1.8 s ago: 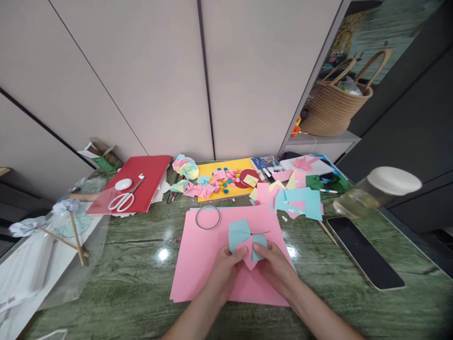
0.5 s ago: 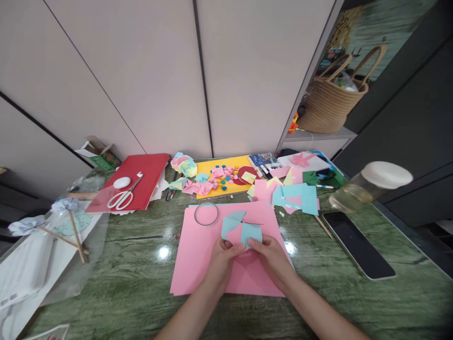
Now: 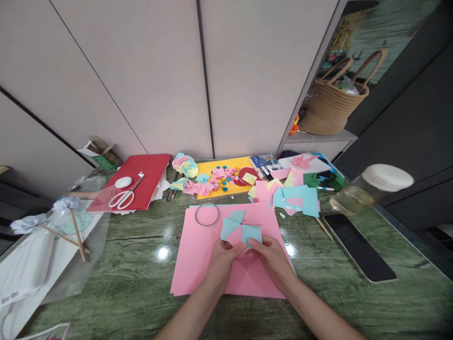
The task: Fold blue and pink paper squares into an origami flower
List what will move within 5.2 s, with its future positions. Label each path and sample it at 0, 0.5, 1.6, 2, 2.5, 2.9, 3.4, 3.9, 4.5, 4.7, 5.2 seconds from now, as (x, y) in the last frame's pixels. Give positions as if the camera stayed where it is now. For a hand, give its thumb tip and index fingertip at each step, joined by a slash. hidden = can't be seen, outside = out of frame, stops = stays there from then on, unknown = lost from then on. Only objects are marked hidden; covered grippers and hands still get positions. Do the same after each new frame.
blue and pink origami flower: (241, 230) (240, 230) (243, 229) (244, 226) (244, 226) (244, 226) (244, 226) (244, 226) (249, 223) (250, 223) (239, 232)
thin roll of tape: (207, 214) (207, 214) (204, 214) (231, 228) (236, 232) (233, 234) (234, 236) (229, 234) (197, 217) stops
left hand: (247, 245)/(244, 233) (246, 244)/(243, 232) (208, 226)/(211, 225) (238, 243)/(238, 244) (243, 252)/(243, 254) (243, 250)/(243, 254) (241, 255)/(245, 259) (236, 251)/(237, 255) (205, 225)/(207, 221) (223, 229)/(215, 215) (240, 238)/(242, 232)
right hand: (250, 241)/(244, 236) (250, 239)/(244, 236) (257, 233)/(262, 246) (261, 241)/(253, 231) (260, 239)/(257, 238) (261, 243)/(251, 239) (257, 248)/(255, 249) (275, 225)/(273, 220) (268, 226)/(276, 206) (272, 227)/(282, 207) (260, 239)/(265, 219)

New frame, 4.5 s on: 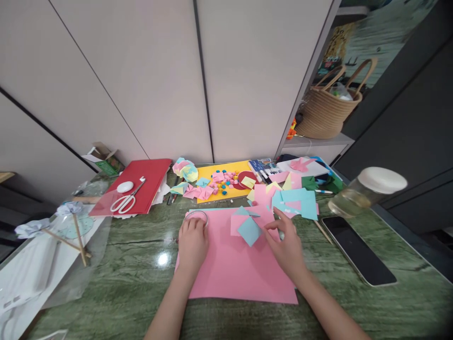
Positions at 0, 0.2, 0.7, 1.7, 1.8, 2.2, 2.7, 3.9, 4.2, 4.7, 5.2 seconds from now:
blue and pink origami flower: (247, 226) (248, 226) (237, 235) (231, 233) (231, 233) (230, 233) (231, 234) (231, 239) (231, 239) (231, 240) (236, 235)
left hand: (205, 228)/(207, 224) (221, 232)/(214, 218) (238, 241)/(241, 235) (237, 240)/(238, 234) (237, 241)/(238, 234) (237, 241)/(238, 235) (236, 242)/(237, 234) (236, 244)/(237, 239) (237, 243)/(237, 240) (236, 242)/(237, 237) (240, 243)/(243, 235)
right hand: (265, 229)/(273, 209) (270, 230)/(279, 209) (258, 241)/(262, 221) (249, 253)/(241, 237) (249, 252)/(240, 237) (251, 253)/(240, 237) (256, 254)/(239, 236) (252, 249)/(238, 240) (251, 249)/(238, 239) (254, 250)/(242, 235) (247, 240)/(244, 239)

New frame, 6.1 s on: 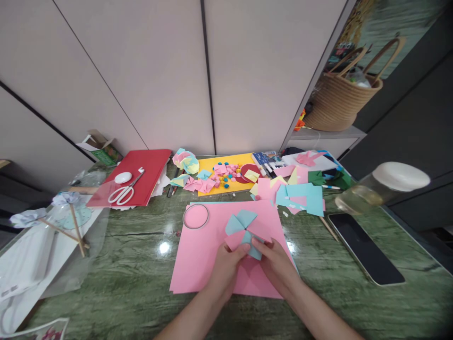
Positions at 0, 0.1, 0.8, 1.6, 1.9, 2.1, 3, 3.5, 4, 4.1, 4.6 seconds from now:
blue and pink origami flower: (246, 232) (247, 233) (251, 235) (244, 232) (240, 232) (239, 232) (235, 231) stops
left hand: (251, 244)/(254, 234) (252, 245)/(254, 235) (255, 248)/(256, 236) (249, 244)/(252, 235) (242, 239)/(245, 232) (245, 241)/(247, 231) (247, 245)/(240, 232) stops
right hand: (253, 239)/(246, 232) (253, 238)/(247, 229) (255, 238)/(250, 227) (252, 240)/(247, 232) (255, 246)/(254, 246) (256, 242)/(252, 239) stops

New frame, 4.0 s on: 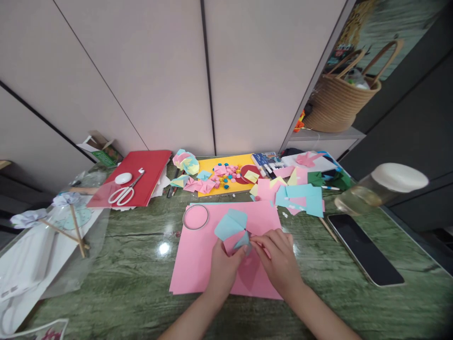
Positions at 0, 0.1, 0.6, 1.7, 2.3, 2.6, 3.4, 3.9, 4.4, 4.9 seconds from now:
left hand: (248, 244)/(242, 231) (248, 245)/(242, 231) (248, 244)/(240, 231) (247, 247)/(239, 231) (246, 246)/(240, 231) (245, 246)/(239, 232) (246, 245)/(240, 232) (243, 242)/(240, 229) (237, 234)/(240, 233) (233, 233)/(235, 233)
right hand: (255, 241)/(253, 244) (255, 241)/(253, 244) (255, 243)/(253, 243) (256, 242)/(255, 243) (255, 243)/(254, 244) (257, 241)/(257, 244) (257, 241)/(256, 245) (262, 240)/(262, 243) (313, 211)/(309, 204) (266, 236)/(264, 224)

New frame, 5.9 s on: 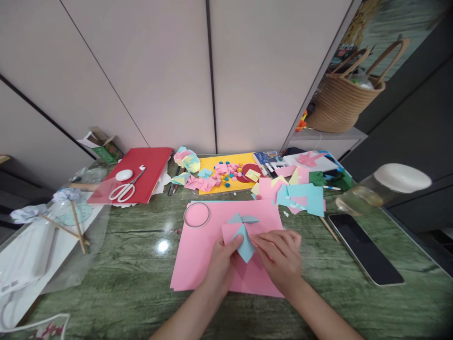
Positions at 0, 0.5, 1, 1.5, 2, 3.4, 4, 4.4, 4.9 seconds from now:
left hand: (242, 236)/(244, 230) (242, 236)/(245, 230) (242, 238)/(232, 224) (237, 232)/(225, 218) (240, 234)/(235, 221) (240, 234)/(241, 229) (245, 243)/(240, 234) stops
right hand: (257, 242)/(253, 239) (257, 244)/(251, 242) (260, 238)/(257, 234) (256, 242)/(262, 232) (254, 235)/(248, 236) (258, 243)/(253, 240) (254, 245)/(249, 244) (254, 246)/(247, 241) (249, 247)/(248, 239)

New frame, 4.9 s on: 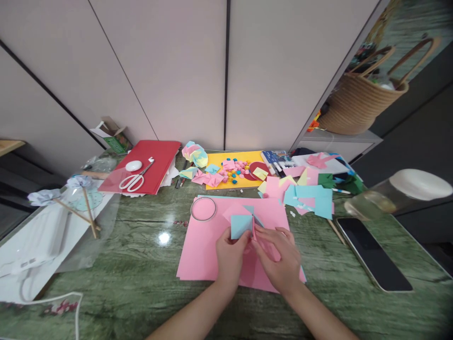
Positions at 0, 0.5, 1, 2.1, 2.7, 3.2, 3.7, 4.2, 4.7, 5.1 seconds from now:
blue and pink origami flower: (245, 225) (246, 224) (246, 222) (244, 219) (248, 222) (260, 225) (257, 225) (256, 225) (254, 221) (264, 218)
left hand: (249, 232)/(247, 230) (250, 232)/(249, 234) (250, 233)/(250, 241) (245, 231)/(248, 229) (242, 225)/(250, 227) (259, 238)/(260, 239) (258, 240)/(257, 242) (257, 238)/(258, 239) (252, 234)/(254, 234) (252, 233)/(251, 241)
right hand: (257, 242)/(257, 235) (257, 239)/(253, 240) (257, 240)/(251, 239) (251, 244)/(242, 235) (260, 231)/(257, 237) (262, 233)/(259, 234) (260, 235)/(256, 238) (260, 235)/(257, 240) (258, 235)/(253, 229) (268, 227)/(264, 220)

